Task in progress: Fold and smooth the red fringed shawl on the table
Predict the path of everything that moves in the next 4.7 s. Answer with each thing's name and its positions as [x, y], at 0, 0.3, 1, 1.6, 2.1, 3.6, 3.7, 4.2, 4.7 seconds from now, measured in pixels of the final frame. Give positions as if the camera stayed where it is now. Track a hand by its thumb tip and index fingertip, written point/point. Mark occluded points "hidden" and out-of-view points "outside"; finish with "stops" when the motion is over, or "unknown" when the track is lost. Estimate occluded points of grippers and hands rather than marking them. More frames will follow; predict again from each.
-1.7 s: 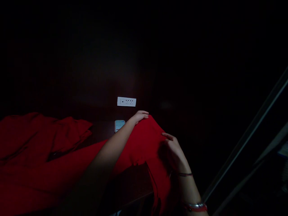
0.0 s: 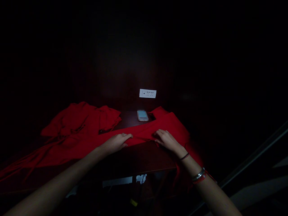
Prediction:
left hand: [127, 144]/[133, 139] [127, 134]/[130, 132] [130, 137]/[128, 141] [134, 142]/[135, 143] [137, 148]/[138, 147] [135, 142]/[135, 143] [135, 140]/[135, 142] [135, 140]/[136, 141] [136, 142]/[137, 144]
right hand: [155, 140]/[154, 136] [157, 136]/[156, 137] [158, 135]/[156, 136] [158, 136]/[155, 137] [160, 140]/[156, 138] [150, 138]/[149, 140] [148, 139]/[147, 138] [148, 140]/[149, 141] [145, 142]/[145, 142]

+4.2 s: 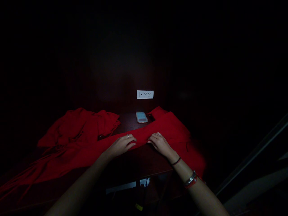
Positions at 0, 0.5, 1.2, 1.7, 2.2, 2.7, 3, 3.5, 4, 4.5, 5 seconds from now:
red fringed shawl: [130, 136] [130, 136] [130, 136] [130, 135] [130, 137] [130, 137] [131, 138] [128, 141] [127, 143] [127, 141] [128, 140]
left hand: [135, 143]/[136, 144] [136, 145]/[137, 147] [136, 146]/[137, 147] [135, 143]/[135, 145] [135, 144]/[135, 145] [136, 144]/[135, 145] [125, 149]/[131, 143] [91, 147]/[98, 143] [101, 146]/[106, 140] [119, 157]/[117, 139] [123, 144]/[123, 136]
right hand: [148, 142]/[149, 142] [146, 144]/[146, 144] [145, 147]/[144, 142] [149, 142]/[148, 140] [149, 142]/[148, 141] [148, 145]/[146, 141] [150, 140]/[149, 140] [154, 136]/[153, 136] [135, 146]/[126, 139] [128, 139]/[123, 140] [129, 138]/[126, 139]

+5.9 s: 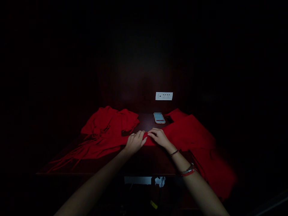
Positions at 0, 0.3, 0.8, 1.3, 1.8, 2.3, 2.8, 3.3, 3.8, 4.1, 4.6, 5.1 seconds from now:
red fringed shawl: [147, 138] [146, 138] [146, 139] [145, 136] [146, 136] [145, 134] [144, 131] [144, 136] [144, 133] stops
left hand: [146, 137]/[144, 133] [138, 136]/[139, 134] [119, 143]/[124, 138] [121, 141]/[123, 137] [121, 141]/[126, 137] [122, 138]/[124, 138] [109, 122]/[110, 124] [124, 151]/[121, 145] [111, 145]/[110, 146] [99, 137]/[96, 140] [114, 144]/[116, 138] [101, 134]/[103, 131]
right hand: [148, 134]/[147, 135] [148, 134]/[147, 135] [151, 131]/[150, 133] [155, 128]/[154, 130] [156, 129]/[155, 130] [157, 127]/[156, 129] [159, 125]/[158, 125] [161, 124]/[159, 124] [162, 124]/[160, 124] [163, 124]/[161, 124] [162, 124]/[160, 124] [159, 126]/[157, 126]

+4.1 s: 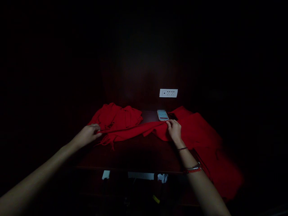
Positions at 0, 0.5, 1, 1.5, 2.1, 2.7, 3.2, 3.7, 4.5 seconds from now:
red fringed shawl: [147, 128] [147, 131] [145, 130] [146, 131] [145, 130] [145, 131] [144, 132] [144, 134] [142, 126]
left hand: [104, 133]/[101, 136] [118, 140]/[120, 134] [105, 130]/[107, 128] [108, 141]/[115, 138] [105, 132]/[103, 131] [102, 137]/[100, 137] [100, 135]/[101, 135] [92, 143]/[100, 145] [100, 118]/[102, 118]
right hand: [167, 121]/[165, 122] [166, 121]/[164, 121] [163, 123]/[161, 124] [162, 123]/[160, 124] [162, 124]/[160, 125] [161, 124]/[159, 125] [160, 126]/[159, 127] [160, 127]/[159, 128] [161, 122]/[159, 122]

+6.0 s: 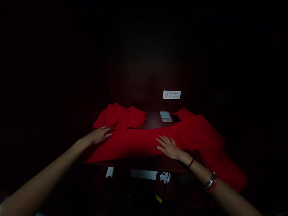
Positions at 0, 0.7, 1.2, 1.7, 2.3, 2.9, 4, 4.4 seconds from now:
right hand: [157, 148]/[156, 139] [147, 132]/[147, 127] [150, 126]/[150, 127] [148, 129]/[147, 124] [142, 147]/[140, 145] [139, 151]/[139, 151] [139, 145]/[140, 148] [139, 145]/[139, 148]

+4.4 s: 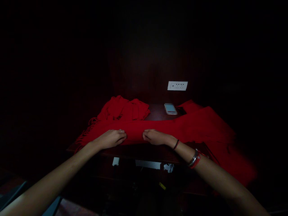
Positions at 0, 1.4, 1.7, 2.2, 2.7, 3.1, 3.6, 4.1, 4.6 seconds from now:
right hand: [144, 138]/[145, 140] [143, 146]/[140, 139] [147, 146]/[143, 137] [152, 134]/[150, 128] [166, 131]/[164, 124] [181, 134]/[178, 127] [191, 122]/[189, 114] [199, 120]/[197, 114] [197, 125]/[195, 117]

